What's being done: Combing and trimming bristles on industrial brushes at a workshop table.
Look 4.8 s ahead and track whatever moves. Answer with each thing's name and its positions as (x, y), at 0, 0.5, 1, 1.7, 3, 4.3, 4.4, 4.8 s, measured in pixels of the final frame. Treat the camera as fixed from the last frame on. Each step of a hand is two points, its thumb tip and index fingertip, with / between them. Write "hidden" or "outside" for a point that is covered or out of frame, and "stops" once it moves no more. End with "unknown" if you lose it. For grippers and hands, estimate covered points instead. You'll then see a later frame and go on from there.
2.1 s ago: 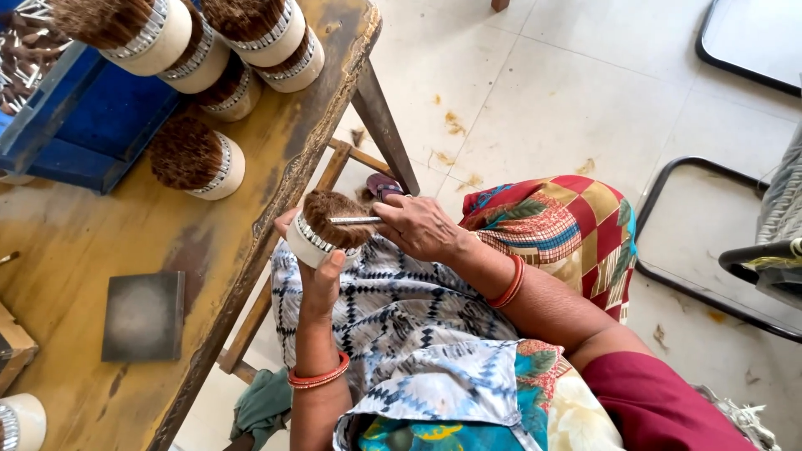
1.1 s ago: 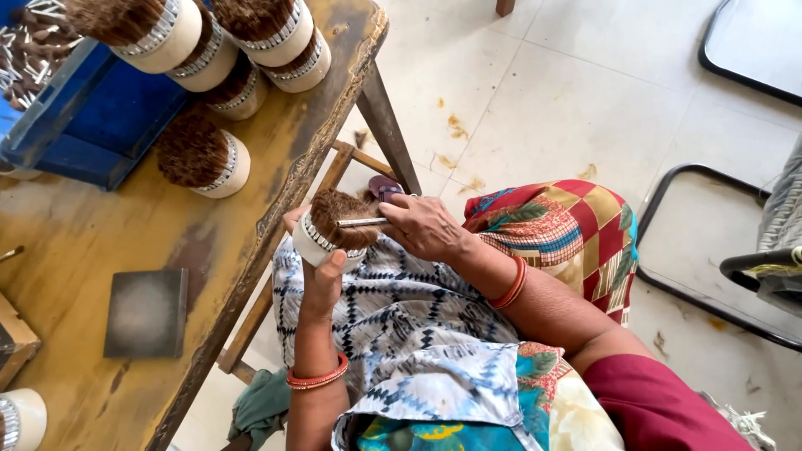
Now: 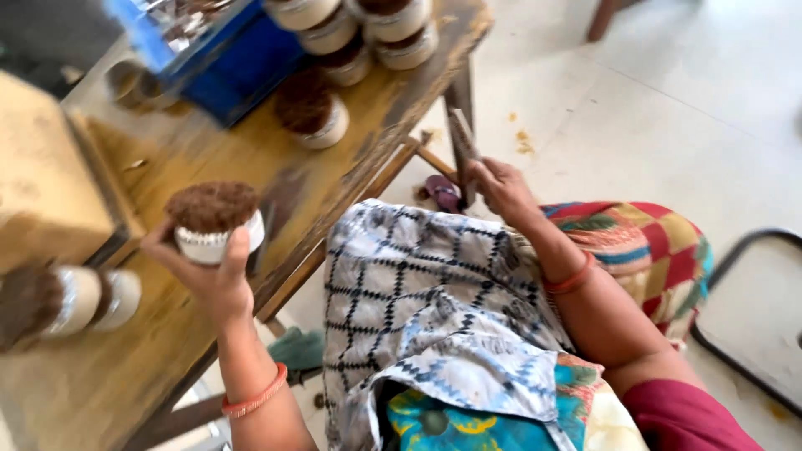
metal comb with dark handle: (469, 148) (485, 152) (484, 151) (485, 151) (484, 151) (479, 152) stops
round white holder of brown bristles: (217, 222) (193, 219) (247, 221) (229, 223) (311, 261) (204, 232) stops
left hand: (248, 234)/(186, 221) (227, 228)/(169, 203) (281, 236)/(215, 207) (262, 236)/(199, 205) (248, 265)/(326, 232) (237, 237)/(205, 223) (237, 238)/(205, 222) (236, 238)/(212, 220)

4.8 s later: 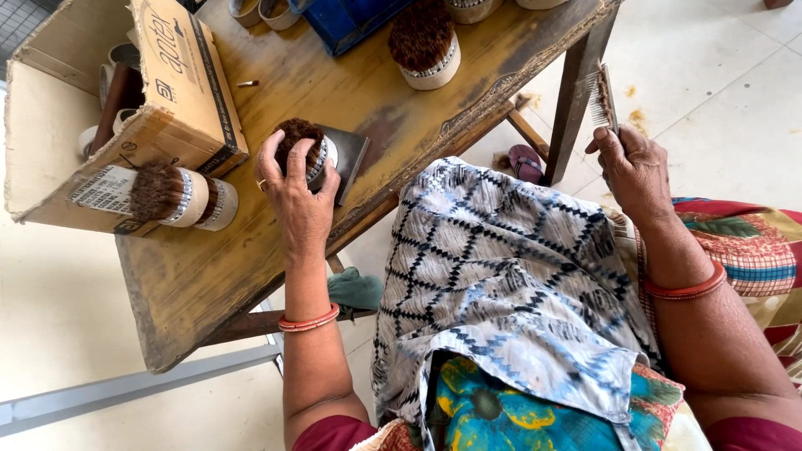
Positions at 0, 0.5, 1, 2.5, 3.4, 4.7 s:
metal comb with dark handle: (604, 113) (608, 112) (612, 108) (605, 108) (599, 108) (543, 161)
round white holder of brown bristles: (305, 152) (308, 149) (303, 146) (328, 178) (408, 211) (509, 225)
left hand: (329, 163)/(312, 142) (334, 155)/(275, 131) (334, 160)/(274, 140) (290, 192)/(323, 152) (348, 216)/(414, 175) (478, 227)/(483, 191)
right hand: (598, 128)/(593, 152) (599, 128)/(593, 150) (605, 123)/(596, 146) (594, 125)/(589, 147) (593, 126)/(584, 148) (531, 214)/(513, 189)

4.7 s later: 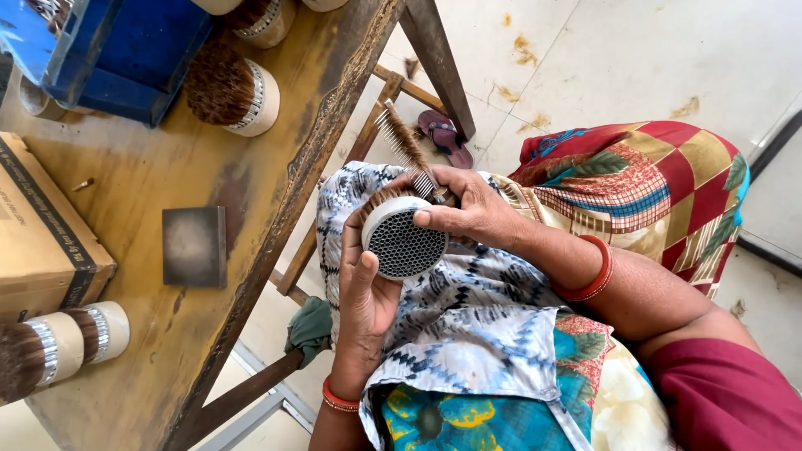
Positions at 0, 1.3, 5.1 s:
metal comb with dark handle: (411, 155) (444, 111) (473, 68)
round white holder of brown bristles: (403, 233) (233, 161) hidden
left hand: (365, 256)/(371, 203) (230, 188)/(178, 154) (408, 88)/(355, 62)
right hand: (416, 218)/(398, 191) (443, 151)/(416, 146) (454, 70)/(459, 80)

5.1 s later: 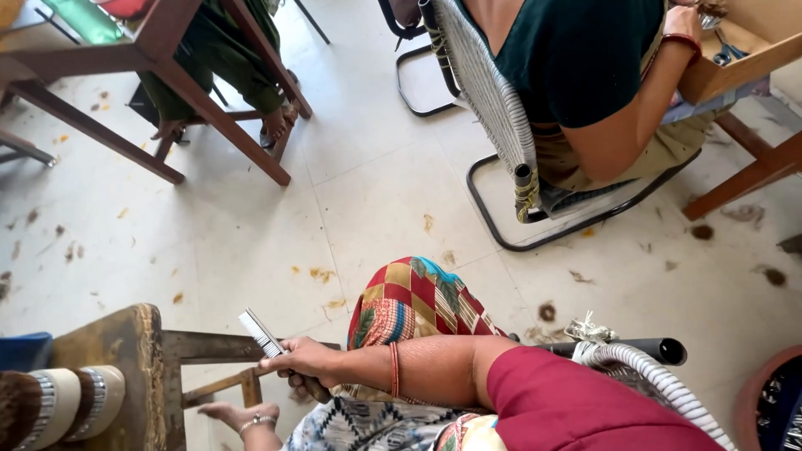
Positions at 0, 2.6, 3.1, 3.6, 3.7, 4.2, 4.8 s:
metal comb with dark handle: (273, 350) (286, 335) (285, 334) (283, 293) (300, 275) (282, 312) (270, 363)
round white holder of brown bristles: hidden hidden hidden outside outside (291, 448) (220, 432)
right hand: (261, 363)/(271, 363) (277, 353)/(286, 354) (275, 348)/(274, 342) (282, 288)/(266, 289) (295, 270)/(279, 273) (275, 313)/(263, 314) (288, 366)/(265, 355)

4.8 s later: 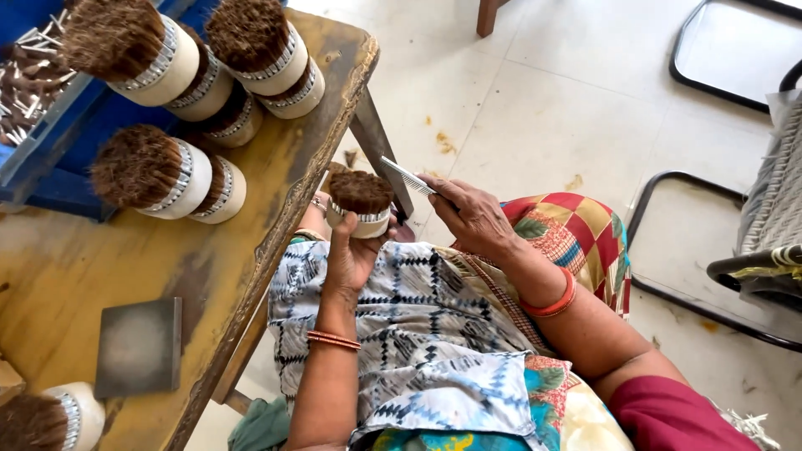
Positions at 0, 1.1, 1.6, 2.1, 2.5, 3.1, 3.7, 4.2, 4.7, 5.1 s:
metal comb with dark handle: (420, 185) (406, 163) (397, 209) (379, 225) (414, 150) (387, 225) (380, 206) (398, 224) (384, 214) (375, 208)
round white holder of brown bristles: (360, 204) (340, 246) (346, 226) (345, 229) (383, 224) (347, 225) stops
left hand: (346, 215)/(371, 198) (326, 242)/(342, 236) (349, 238)/(350, 214) (354, 241)/(333, 209) (403, 255)/(368, 209) (359, 242)/(324, 204) (375, 247)/(336, 207) (353, 233)/(332, 205) (367, 244)/(332, 214) (358, 240)/(344, 210)
right hand: (431, 201)/(420, 175) (410, 176)/(405, 167) (416, 220)/(398, 191) (394, 239)/(377, 208) (424, 171)/(420, 149) (401, 239)/(383, 211) (392, 214)/(377, 187) (408, 226)/(393, 197) (390, 231)/(374, 198) (385, 212)/(374, 193)

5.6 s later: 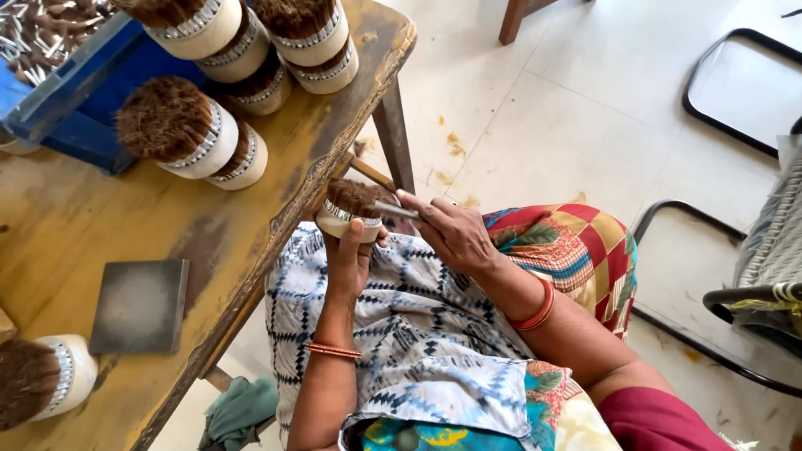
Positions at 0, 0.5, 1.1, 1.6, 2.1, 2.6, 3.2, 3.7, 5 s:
metal comb with dark handle: (407, 214) (388, 213) (407, 211) (391, 211) (419, 177) (389, 220) (411, 148) (394, 227) (388, 228)
round white holder of brown bristles: (351, 210) (350, 216) (344, 210) (355, 216) (353, 214) (352, 221) (387, 225) (350, 223) (343, 223)
left hand: (358, 221)/(357, 198) (361, 234)/(327, 193) (356, 224)/(335, 192) (368, 236)/(333, 197) (365, 234)/(344, 196) (361, 237)/(337, 205) (390, 243)/(375, 206) (346, 239)/(339, 205) (331, 237)/(344, 211)
right hand: (415, 221)/(403, 189) (394, 226)/(380, 194) (413, 218)/(401, 190) (394, 225)/(386, 204) (421, 193)/(419, 180) (395, 231)/(394, 215) (416, 171)/(421, 174) (400, 238)/(399, 220) (397, 234)/(397, 219)

